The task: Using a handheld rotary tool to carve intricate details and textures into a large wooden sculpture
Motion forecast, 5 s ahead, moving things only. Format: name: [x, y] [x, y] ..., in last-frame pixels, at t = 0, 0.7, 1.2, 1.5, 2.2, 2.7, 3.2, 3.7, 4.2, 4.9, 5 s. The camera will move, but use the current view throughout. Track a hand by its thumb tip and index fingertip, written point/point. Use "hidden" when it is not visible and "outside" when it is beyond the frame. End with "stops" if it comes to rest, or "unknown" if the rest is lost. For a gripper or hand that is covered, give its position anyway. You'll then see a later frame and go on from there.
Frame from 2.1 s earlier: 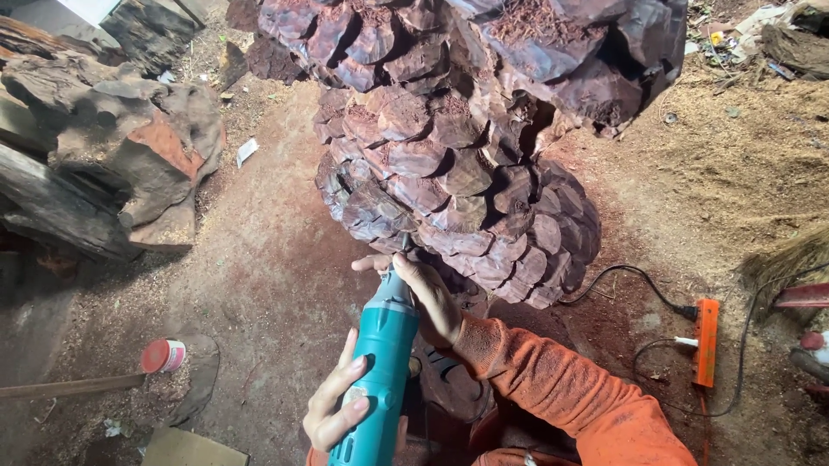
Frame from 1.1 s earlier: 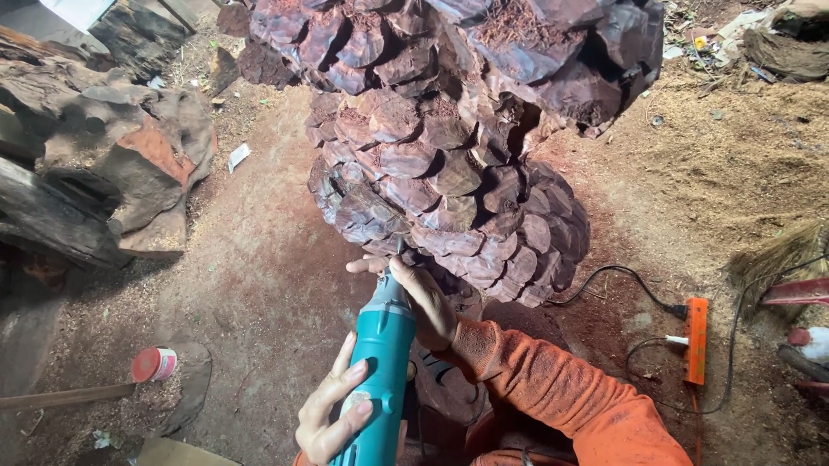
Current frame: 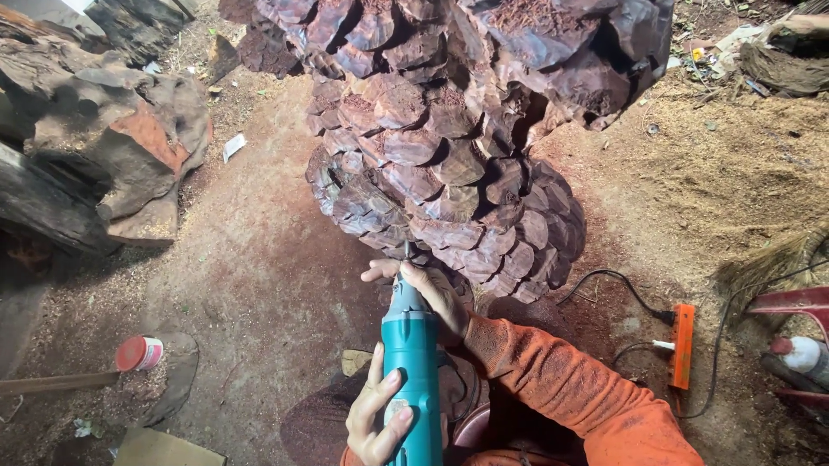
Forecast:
teal handheld rotary tool: [411, 373] [413, 375] [417, 375] [424, 379] [435, 377] [445, 376] [448, 374] [412, 379] [393, 386] [430, 365] [438, 367]
left hand: [421, 417]/[409, 409] [417, 418]/[408, 410] [429, 415]/[414, 407] [432, 420]/[423, 418] [446, 419]/[434, 417] [461, 417]/[449, 417] [463, 415]/[450, 416] [411, 431]/[401, 415] [417, 442]/[378, 428] [434, 406]/[427, 399] [439, 402]/[436, 396]
right hand: [409, 264]/[368, 279] [409, 271]/[373, 280] [416, 269]/[382, 283] [421, 274]/[382, 287] [420, 275]/[385, 292] [426, 276]/[395, 298] [433, 277]/[406, 297] [420, 286]/[394, 300] [403, 295]/[379, 310] [432, 282]/[405, 298] [439, 281]/[410, 297]

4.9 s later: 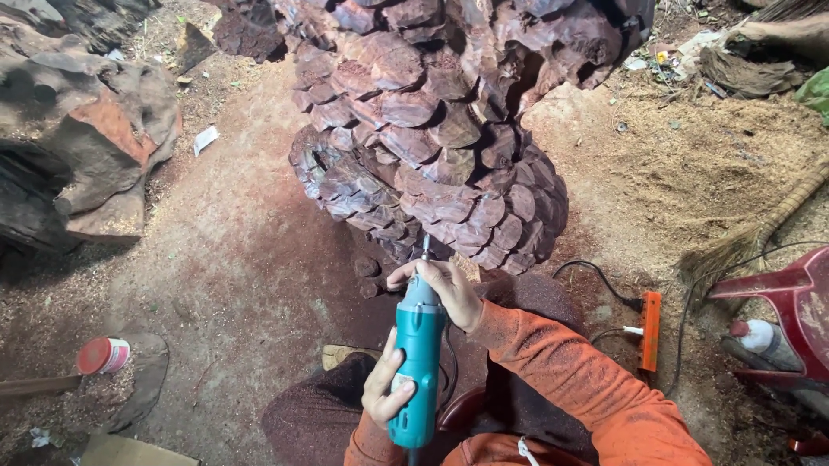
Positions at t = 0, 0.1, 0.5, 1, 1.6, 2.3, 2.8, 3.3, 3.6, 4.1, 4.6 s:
teal handheld rotary tool: [417, 347] [425, 349] [461, 333] [465, 322] [455, 331] [444, 341] [428, 348] [429, 336] [435, 329] [446, 325] [444, 312]
left hand: [421, 389]/[414, 382] [426, 386]/[423, 378] [476, 367]/[477, 371] [480, 354]/[481, 358] [471, 366]/[468, 370] [459, 382]/[456, 382] [448, 398]/[442, 396] [443, 378]/[438, 376] [447, 379]/[444, 366] [460, 357]/[460, 367] [455, 341]/[458, 349]
right hand: [420, 263]/[392, 282] [427, 263]/[397, 281] [437, 235]/[428, 281] [437, 226]/[421, 274] [435, 233]/[420, 281] [423, 243]/[412, 291] [407, 252]/[398, 299] [422, 238]/[410, 284] [434, 228]/[416, 274] [436, 225]/[418, 270] [431, 210]/[412, 259]

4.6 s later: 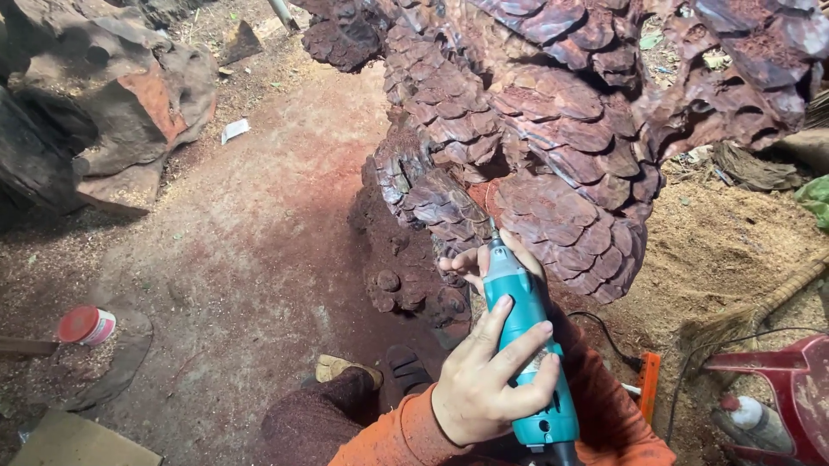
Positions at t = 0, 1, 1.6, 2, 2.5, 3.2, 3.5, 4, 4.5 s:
teal handheld rotary tool: [522, 330] [506, 340] [472, 345] [481, 340] [473, 341] [474, 343] [473, 344] [429, 384] [398, 349]
left hand: [545, 357]/[552, 364] [525, 372]/[529, 384] [479, 390]/[484, 394] [487, 378]/[490, 384] [477, 383]/[477, 385] [478, 386]/[479, 384] [475, 382]/[474, 385] [435, 434]/[423, 423] [413, 405]/[385, 381]
right hand: [505, 233]/[485, 275] [482, 244]/[442, 278] [478, 249]/[456, 294] [491, 244]/[461, 288] [487, 249]/[439, 279] [486, 251]/[458, 292] [484, 253]/[440, 287] [429, 289]/[402, 323] [424, 254]/[386, 276]

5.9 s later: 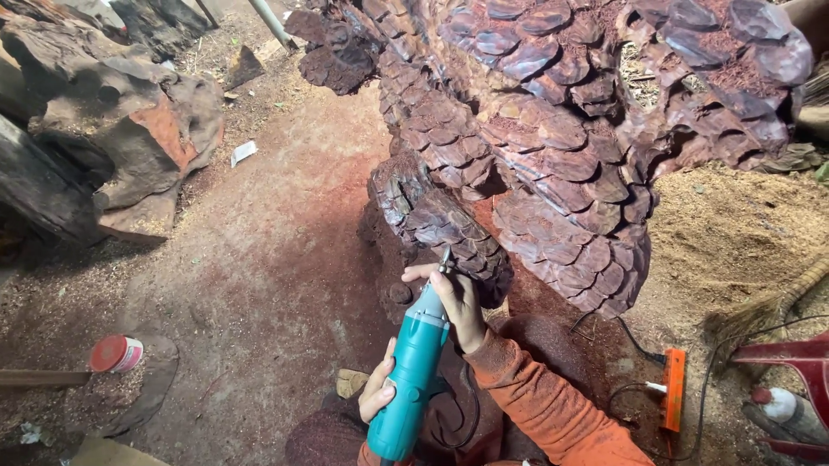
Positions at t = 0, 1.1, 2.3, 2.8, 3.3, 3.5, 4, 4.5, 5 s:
teal handheld rotary tool: [414, 356] [449, 370] [450, 357] [457, 361] [457, 356] [460, 358] [450, 355] [437, 346] [432, 342]
left hand: [408, 409]/[393, 389] [458, 413]/[420, 382] [456, 418]/[423, 369] [464, 423]/[430, 374] [466, 418]/[428, 371] [473, 418]/[434, 372] [426, 404]/[415, 361] [443, 403]/[411, 352] [442, 403]/[406, 346]
right hand: [438, 272]/[408, 280] [490, 288]/[458, 293] [488, 284]/[460, 289] [488, 288]/[460, 289] [489, 283]/[461, 280] [489, 286]/[461, 281] [484, 280]/[459, 290] [486, 274]/[457, 272] [483, 270]/[454, 266]

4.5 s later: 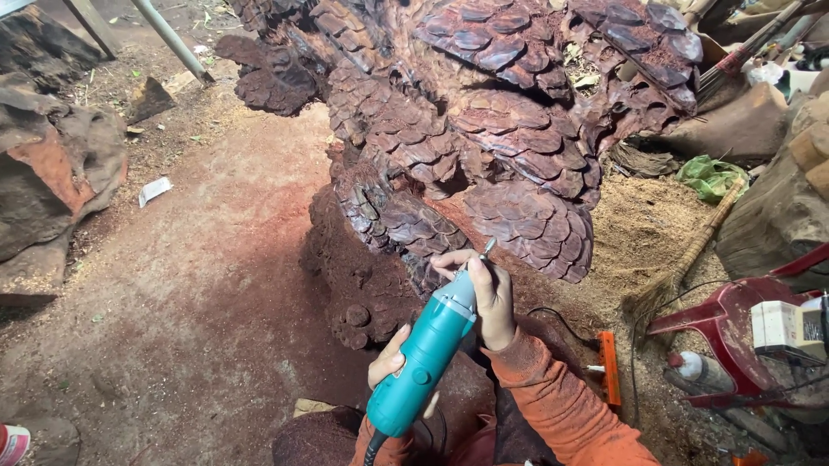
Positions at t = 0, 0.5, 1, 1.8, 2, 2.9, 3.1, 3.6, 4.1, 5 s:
teal handheld rotary tool: [429, 340] [424, 338] [425, 339] [469, 367] [457, 367] [470, 369] [473, 366] [456, 362] [465, 376] [480, 371]
right hand: [473, 259]/[441, 264] [469, 256]/[437, 259] [461, 256]/[433, 263] [501, 279]/[477, 304] [495, 278]/[473, 300] [512, 266]/[468, 275] [515, 261]/[467, 272] [500, 262]/[456, 273] [501, 269]/[455, 283] [524, 265]/[468, 279]

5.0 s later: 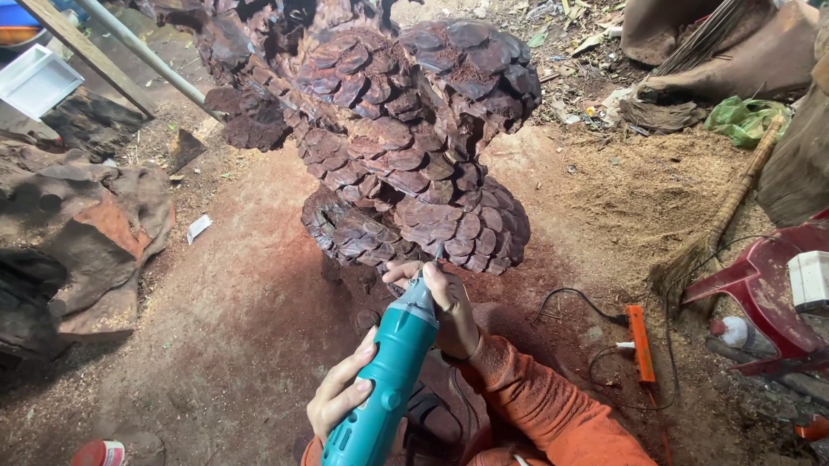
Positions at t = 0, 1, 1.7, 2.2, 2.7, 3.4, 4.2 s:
teal handheld rotary tool: [390, 365] [412, 378] [395, 370] [379, 370] [396, 384] [424, 373] [447, 391]
left hand: [402, 419]/[369, 385] [431, 430]/[393, 405] [407, 423]/[371, 391] [389, 424]/[356, 389] [407, 437]/[381, 417] [437, 406]/[416, 400] [443, 435]/[435, 425]
right hand: [433, 264]/[390, 282] [434, 275]/[396, 295] [429, 271]/[393, 291] [421, 273]/[386, 291] [410, 291]/[383, 306] [420, 278]/[392, 290] [446, 299]/[435, 329]

